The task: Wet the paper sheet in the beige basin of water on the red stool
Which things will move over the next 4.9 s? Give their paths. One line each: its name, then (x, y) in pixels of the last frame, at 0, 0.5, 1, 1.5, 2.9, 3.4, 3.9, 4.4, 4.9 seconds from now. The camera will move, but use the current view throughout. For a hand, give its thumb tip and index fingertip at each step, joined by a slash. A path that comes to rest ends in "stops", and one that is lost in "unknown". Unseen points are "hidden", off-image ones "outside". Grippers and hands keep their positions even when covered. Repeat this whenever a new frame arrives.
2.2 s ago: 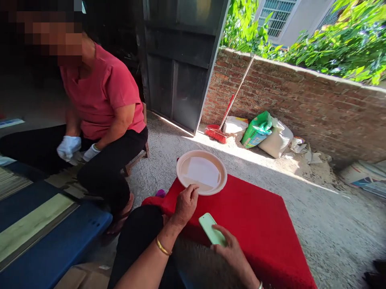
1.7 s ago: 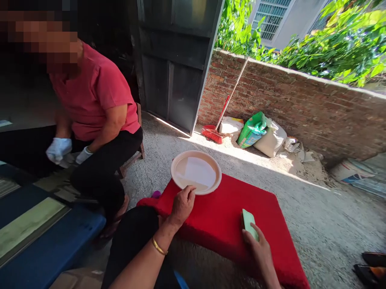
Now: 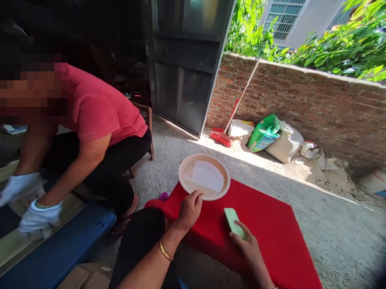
light green scrub brush: (235, 224) (251, 211) (269, 218) (251, 210) (267, 201) (243, 187) (256, 199) (245, 195) (244, 206)
right hand: (233, 232)/(235, 224) (249, 214)/(252, 215) (268, 217)/(268, 220) (253, 217)/(253, 214) (266, 200)/(265, 202) (239, 186)/(242, 187) (252, 199)/(257, 201) (241, 198)/(246, 194) (239, 209)/(241, 205)

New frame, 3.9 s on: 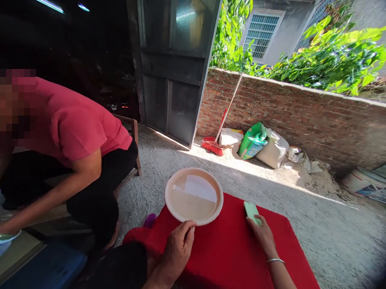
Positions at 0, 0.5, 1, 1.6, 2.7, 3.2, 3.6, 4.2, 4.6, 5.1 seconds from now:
light green scrub brush: (252, 214) (241, 210) (240, 223) (239, 235) (222, 265) (206, 272) (247, 288) outside outside outside
left hand: (192, 227)/(198, 226) (191, 227)/(197, 225) (191, 227)/(198, 226) (192, 225)/(199, 223) (191, 222)/(198, 218) (191, 221)/(198, 219) (196, 225)/(201, 223) (202, 241)/(205, 241) (200, 246)/(203, 233) (198, 245)/(202, 233)
right hand: (248, 215)/(253, 215) (236, 214)/(241, 209) (235, 228)/(237, 223) (230, 243)/(235, 233) (217, 285)/(219, 262) outside/(204, 267) outside/(248, 284) outside outside outside/(297, 284)

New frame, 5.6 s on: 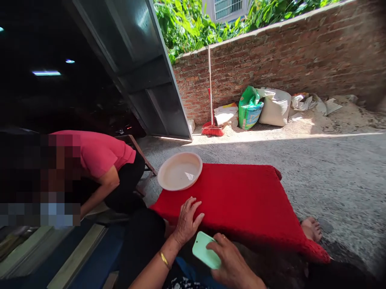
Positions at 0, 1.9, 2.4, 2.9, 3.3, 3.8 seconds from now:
light green scrub brush: (207, 250) (164, 204) (193, 198) (234, 216) (175, 217) (240, 227)
left hand: (200, 213)/(202, 203) (168, 209)/(166, 202) (196, 204)/(193, 196) (238, 228)/(232, 214) (178, 223)/(177, 212) (242, 244)/(239, 221)

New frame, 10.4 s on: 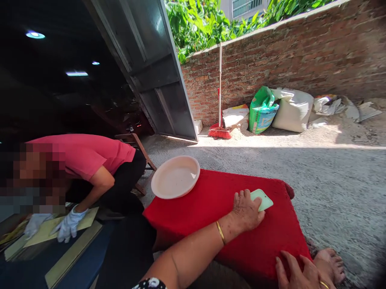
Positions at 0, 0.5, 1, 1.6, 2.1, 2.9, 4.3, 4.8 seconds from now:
light green scrub brush: (259, 201) (214, 194) (263, 212) (281, 226) (211, 208) (211, 212) (210, 223) (238, 241)
left hand: (264, 212)/(257, 201) (220, 202)/(218, 194) (264, 224)/(260, 213) (282, 239)/(275, 224) (215, 217)/(215, 208) (212, 223)/(213, 213) (210, 236)/(213, 223) (237, 259)/(238, 242)

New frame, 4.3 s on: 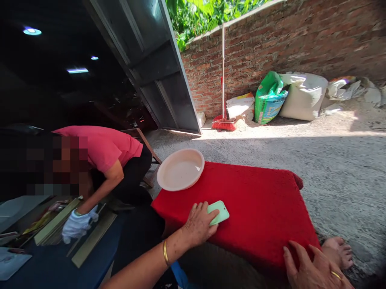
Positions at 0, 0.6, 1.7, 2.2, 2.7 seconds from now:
light green scrub brush: (216, 214) (244, 231) (212, 224) (283, 225) (279, 231)
left hand: (216, 225)/(219, 214) (243, 247)/(244, 231) (209, 236)/(215, 225) (280, 239)/(277, 225) (279, 247)/(278, 232)

